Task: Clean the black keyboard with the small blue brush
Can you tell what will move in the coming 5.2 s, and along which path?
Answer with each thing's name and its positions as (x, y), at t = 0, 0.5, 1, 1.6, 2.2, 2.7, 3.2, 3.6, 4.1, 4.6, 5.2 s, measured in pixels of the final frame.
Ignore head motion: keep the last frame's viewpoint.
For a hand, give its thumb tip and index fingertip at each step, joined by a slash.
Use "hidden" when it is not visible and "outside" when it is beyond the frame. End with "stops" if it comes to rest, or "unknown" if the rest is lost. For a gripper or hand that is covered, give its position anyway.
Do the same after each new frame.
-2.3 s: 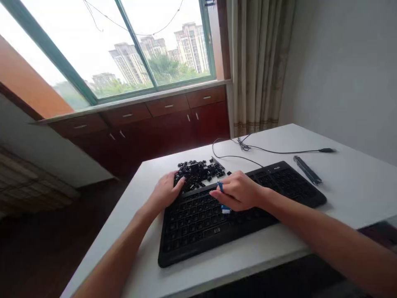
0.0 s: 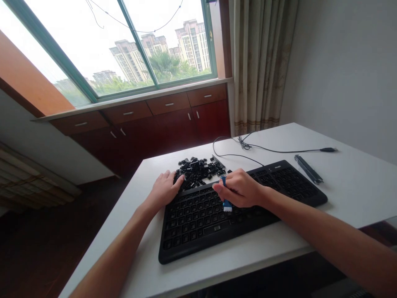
small blue brush: (226, 195) (223, 193) (223, 193) (223, 193) (223, 194) (223, 195) (222, 194) (222, 193) (223, 192) (225, 191) (223, 185)
left hand: (183, 177)/(177, 173) (183, 177)/(177, 172) (189, 183)/(177, 172) (178, 176)/(164, 176) (169, 173)/(168, 176) (173, 180)/(170, 173) (170, 179)/(170, 172) (172, 185)/(176, 183) (171, 184)/(173, 180) (172, 186)/(174, 183) (172, 186)/(174, 183)
right hand: (217, 190)/(226, 200) (215, 191)/(230, 195) (215, 194)/(229, 197) (215, 194)/(229, 198) (216, 195)/(231, 197) (215, 195)/(231, 197) (215, 196)/(232, 198) (214, 196)/(231, 198) (214, 190)/(228, 194) (217, 189)/(231, 195) (216, 187)/(229, 192)

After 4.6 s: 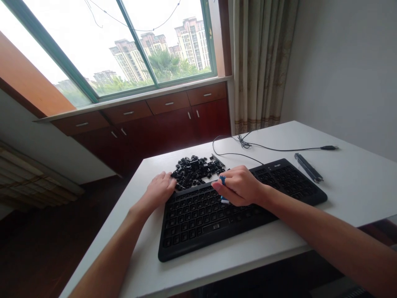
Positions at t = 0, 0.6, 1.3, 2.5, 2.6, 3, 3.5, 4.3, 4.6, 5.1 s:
small blue brush: (224, 190) (222, 184) (221, 187) (222, 194) (222, 195) (220, 192) (221, 190) (220, 188) (220, 186) (220, 184)
right hand: (215, 188)/(230, 194) (214, 186)/(228, 191) (213, 189)/(227, 192) (215, 193)/(223, 198) (215, 192)/(222, 198) (212, 193)/(227, 195) (214, 192)/(229, 195) (212, 187)/(227, 191) (213, 185)/(227, 190) (212, 184)/(217, 186)

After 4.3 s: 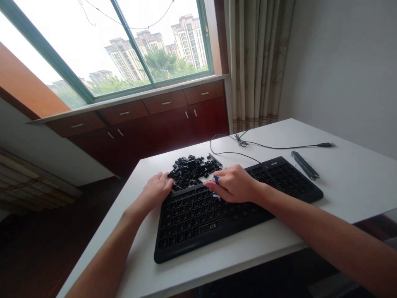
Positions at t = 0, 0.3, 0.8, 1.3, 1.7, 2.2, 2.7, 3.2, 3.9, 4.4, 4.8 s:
right hand: (208, 187)/(224, 190) (209, 185)/(224, 189) (209, 184)/(214, 185) (208, 179)/(205, 173) (211, 178)/(207, 170) (210, 182)/(200, 177) (211, 180)/(207, 177) (211, 178)/(206, 175) (211, 187)/(226, 193) (209, 185)/(221, 189) (207, 187)/(216, 186)

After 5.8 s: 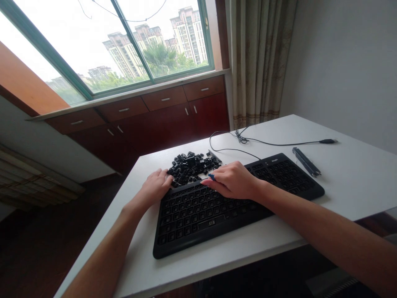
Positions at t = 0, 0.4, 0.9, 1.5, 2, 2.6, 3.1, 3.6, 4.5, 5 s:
small blue brush: (213, 180) (216, 188) (214, 184) (216, 189) (214, 183) (217, 192) (214, 188) (216, 192) stops
right hand: (204, 185)/(220, 186) (207, 186)/(225, 189) (206, 185)/(220, 187) (207, 187)/(224, 190) (206, 187)/(220, 189) (208, 189)/(225, 192) (205, 189)/(221, 190) (207, 193)/(225, 194) stops

